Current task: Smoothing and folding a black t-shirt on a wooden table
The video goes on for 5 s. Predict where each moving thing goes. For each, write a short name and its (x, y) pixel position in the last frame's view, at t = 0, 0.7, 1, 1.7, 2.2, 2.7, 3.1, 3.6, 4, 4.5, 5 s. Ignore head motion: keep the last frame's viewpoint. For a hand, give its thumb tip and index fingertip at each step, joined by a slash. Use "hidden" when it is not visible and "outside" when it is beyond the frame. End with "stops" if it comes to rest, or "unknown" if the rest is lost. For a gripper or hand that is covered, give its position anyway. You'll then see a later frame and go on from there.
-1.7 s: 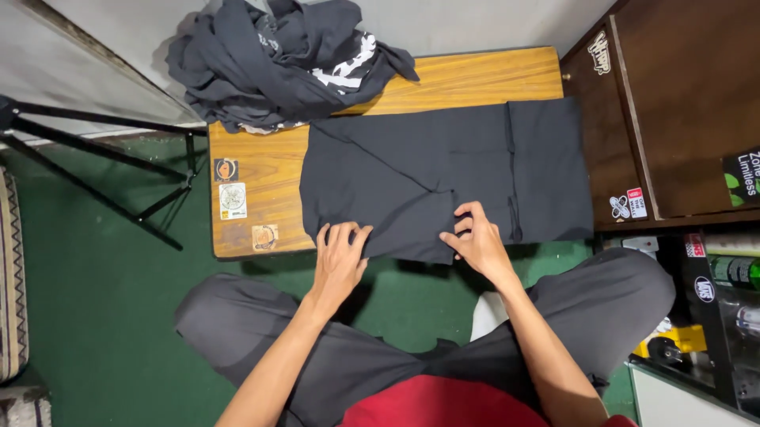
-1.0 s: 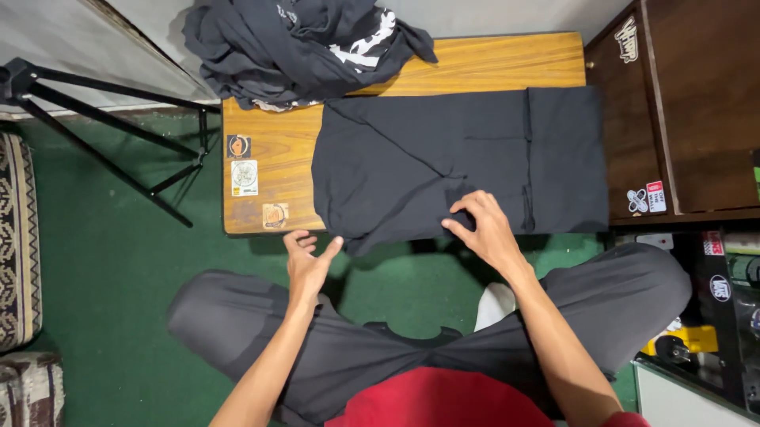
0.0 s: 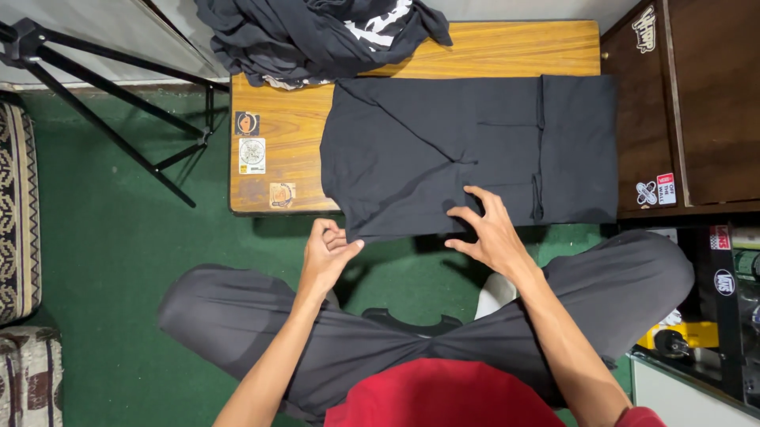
black t-shirt with blue print: (468, 154) (472, 154) (472, 153) (471, 154) (472, 154) (476, 149) (480, 147) (484, 139) (458, 156) (463, 157) (465, 143)
left hand: (358, 245)/(338, 232) (352, 244)/(359, 236) (357, 237)/(355, 234) (356, 237)/(345, 225) (360, 247)/(353, 232) (365, 205)/(337, 181) (468, 155)/(448, 108) (475, 145)/(466, 94) (441, 165)/(423, 117) (476, 167)/(457, 118) (476, 151)/(467, 118)
right hand: (449, 244)/(450, 212) (468, 232)/(465, 226) (462, 233)/(467, 222) (466, 193)/(465, 188) (446, 187)/(450, 168) (509, 165)/(522, 141) (530, 145)/(562, 120) (537, 152)/(574, 135) (588, 161)/(624, 153) (597, 174)/(604, 173) (564, 138)/(575, 112)

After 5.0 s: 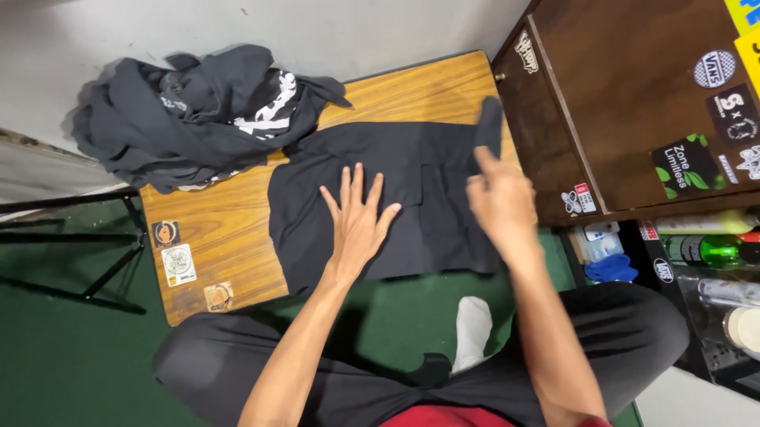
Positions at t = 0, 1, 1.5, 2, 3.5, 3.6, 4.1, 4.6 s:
black t-shirt with blue print: (386, 202) (402, 194) (429, 170) (422, 178) (418, 174) (419, 175) (422, 175) (420, 165)
left hand: (398, 207)/(381, 177) (444, 251)/(424, 201) (414, 212)/(392, 174) (419, 247)/(410, 202) (340, 128)/(323, 119) (338, 125)/(325, 120) (329, 110)/(329, 109) (367, 112)/(350, 85)
right hand: (476, 177)/(480, 149) (468, 186)/(461, 157) (489, 200)/(496, 181) (446, 215)/(469, 189) (466, 108)/(470, 96) (461, 103)/(467, 96) (477, 89)/(483, 93) (468, 100)/(470, 95)

